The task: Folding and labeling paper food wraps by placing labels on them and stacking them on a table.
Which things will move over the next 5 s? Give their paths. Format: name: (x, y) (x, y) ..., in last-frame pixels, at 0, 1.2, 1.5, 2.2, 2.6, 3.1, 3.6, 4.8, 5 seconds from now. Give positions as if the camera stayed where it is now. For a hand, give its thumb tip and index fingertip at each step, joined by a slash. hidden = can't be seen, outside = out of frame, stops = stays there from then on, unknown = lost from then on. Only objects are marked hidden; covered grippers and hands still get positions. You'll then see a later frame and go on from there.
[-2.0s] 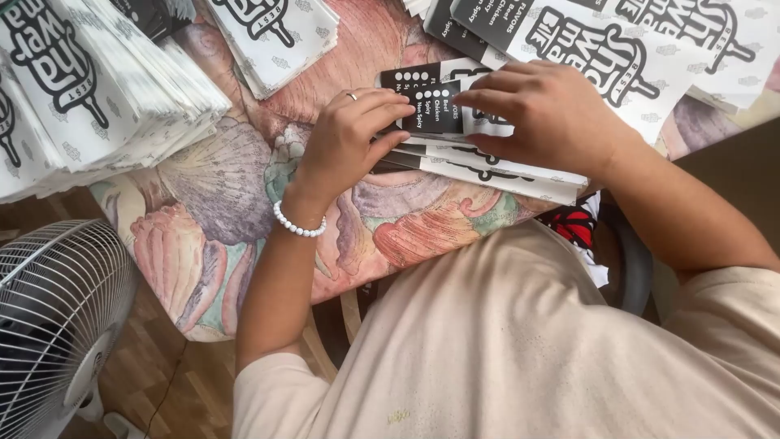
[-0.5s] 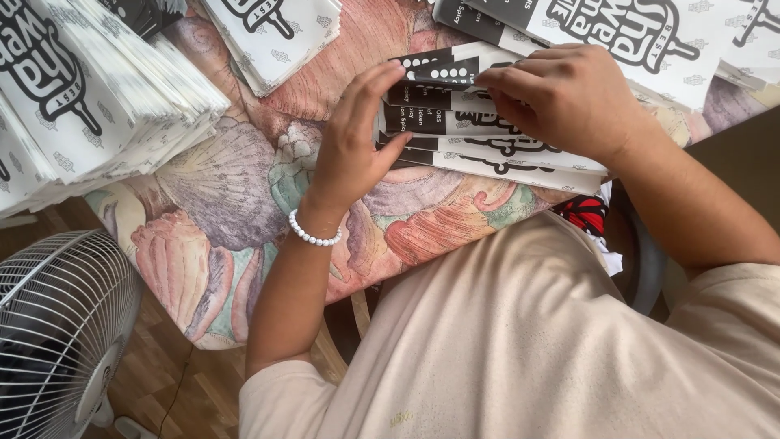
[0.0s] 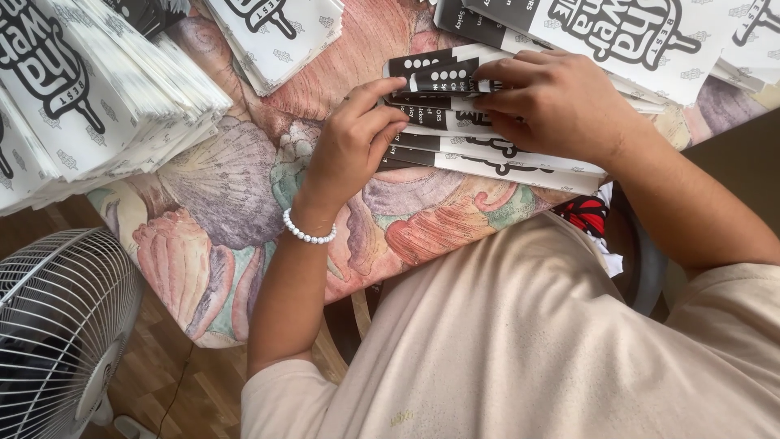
stack of printed paper wraps: (487, 122) (513, 113) (511, 113) (524, 120) (506, 125) (499, 138) (495, 141) stops
left hand: (404, 120)/(403, 116) (413, 146)/(414, 142) (411, 148)/(414, 147) (434, 178)/(416, 129) (486, 190)/(476, 75) (463, 193)/(439, 156) (462, 186)/(440, 156) (462, 193)/(450, 110) (460, 190)/(449, 120)
right hand: (483, 114)/(471, 108) (498, 158)/(494, 154) (518, 161)/(519, 156) (624, 160)/(607, 167) (538, 145)/(546, 93) (543, 138)/(538, 112) (537, 45)/(522, 9) (462, 144)/(447, 108) (462, 139)/(459, 118)

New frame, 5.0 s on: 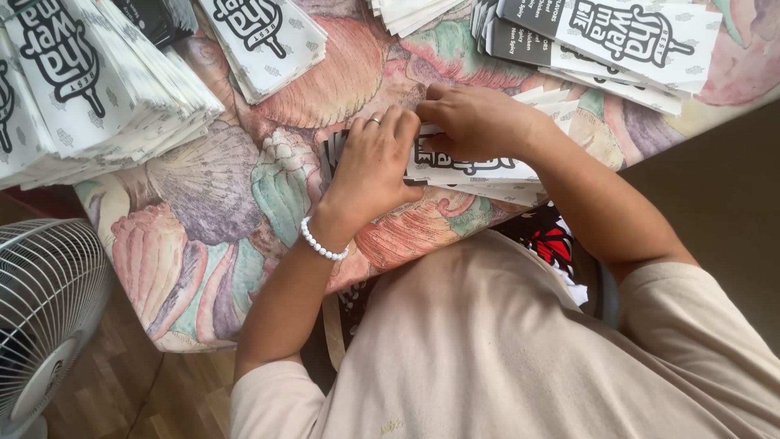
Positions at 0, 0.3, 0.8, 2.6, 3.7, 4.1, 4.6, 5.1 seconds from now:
stack of printed paper wraps: (451, 152) (444, 159) (404, 139) (416, 141) (415, 156) (416, 149) (462, 153) (450, 167)
left hand: (425, 195)/(413, 127) (434, 198)/(414, 133) (454, 175)/(318, 89) (429, 149)/(405, 138) (387, 164)/(380, 152) (430, 184)/(361, 124) (425, 201)/(405, 155) (421, 209)/(403, 174)
right hand: (426, 147)/(424, 131) (423, 155)/(423, 140) (444, 88)/(450, 78) unknown

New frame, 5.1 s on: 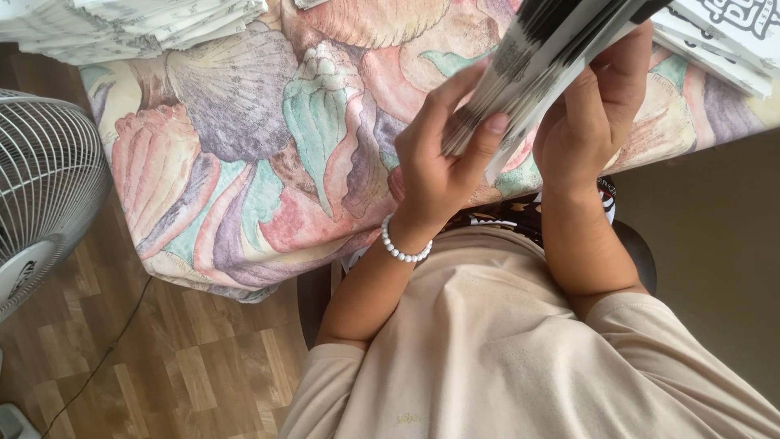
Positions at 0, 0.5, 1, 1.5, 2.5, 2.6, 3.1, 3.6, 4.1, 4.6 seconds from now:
stack of printed paper wraps: (542, 67) (561, 70) (555, 99) (577, 78) (532, 96) (516, 81) (517, 75) (505, 77) (505, 71) (511, 70)
left hand: (495, 117)/(483, 69) (546, 81)/(524, 24) (550, 74)/(545, 23) (553, 99)/(532, 91) (500, 90)/(436, 57) (480, 101)/(396, 54) (441, 106)/(433, 85) (455, 101)/(445, 90) (443, 89)/(422, 109) (444, 96)/(425, 105)
right hand: (573, 51)/(587, 35) (568, 59)/(582, 33) (566, 64)/(572, 62) (574, 58)/(592, 71) (560, 49)/(574, 38) (540, 48)/(588, 51) (499, 92)/(500, 45) (513, 93)/(498, 59) (505, 81)/(515, 86) (543, 97)/(522, 99)

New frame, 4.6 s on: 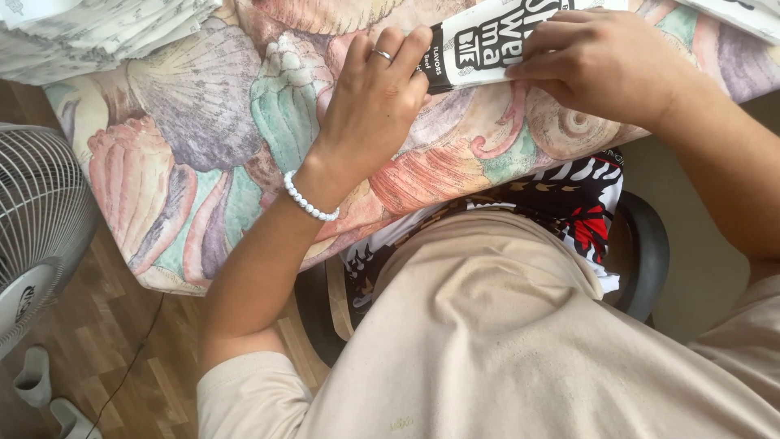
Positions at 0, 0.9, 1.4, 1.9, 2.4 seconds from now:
left hand: (422, 83)/(403, 95) (419, 89)/(417, 76) (451, 87)/(432, 88) (429, 86)/(453, 71) (434, 89)/(455, 71)
right hand: (533, 72)/(509, 76) (508, 90)/(495, 44) (509, 86)/(484, 15) (527, 73)/(519, 45) (575, 50)/(559, 56)

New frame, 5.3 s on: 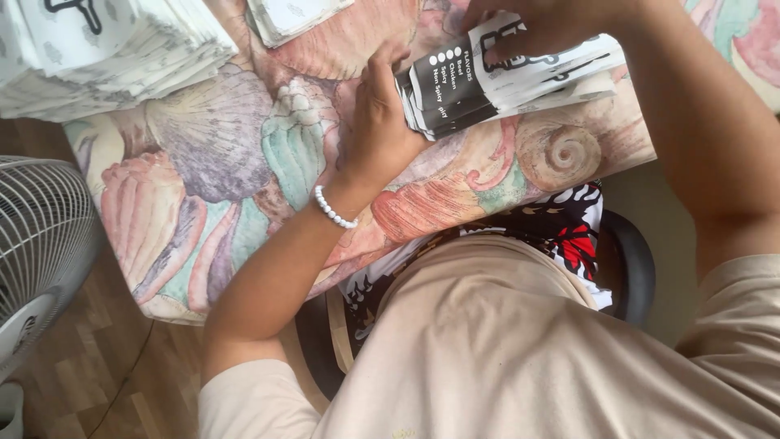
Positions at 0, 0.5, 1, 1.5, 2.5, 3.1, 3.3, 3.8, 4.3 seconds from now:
stack of printed paper wraps: (506, 76) (514, 88) (513, 96) (462, 40) (481, 19) (498, 33) (494, 45) (509, 67) (495, 72)
left hand: (426, 118)/(398, 42) (399, 111)/(405, 23) (400, 104)/(414, 21) (503, 31)/outside (515, 46)/outside (519, 74)/(450, 12) (527, 108)/(435, 14) (503, 158)/(432, 61) (464, 125)/(453, 79)
right hand: (494, 57)/(468, 27) (485, 81)/(481, 54) (490, 84)/(486, 66) unknown

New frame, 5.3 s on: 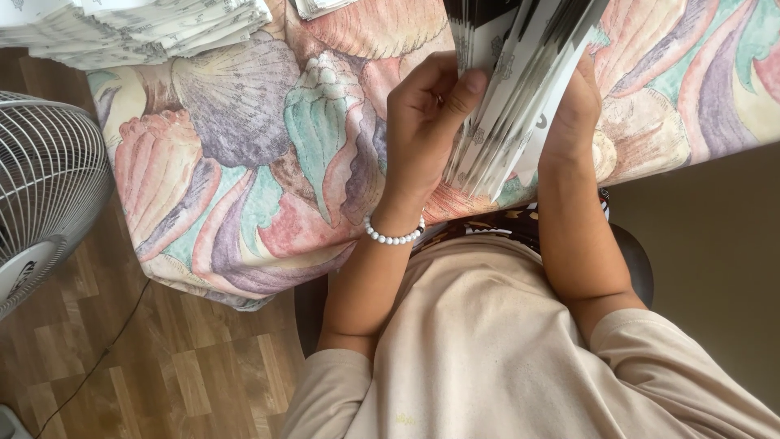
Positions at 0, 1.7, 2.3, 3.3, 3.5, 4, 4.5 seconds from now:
stack of printed paper wraps: (518, 85) (536, 101) (508, 83) (510, 68) (509, 69) (528, 81) (556, 67)
single printed paper wrap: hidden hidden hidden hidden (515, 56) (573, 16) outside
left hand: (480, 83)/(483, 85) (478, 80)/(473, 106) (439, 72)/(377, 19) (463, 95)/(460, 69) (461, 98)/(460, 69) (470, 91)/outside (482, 112)/(471, 43)
right hand: (539, 61)/(531, 45) (548, 82)/(551, 57) (560, 63)/(521, 41) (501, 92)/(498, 68) (511, 73)/(501, 75) unknown

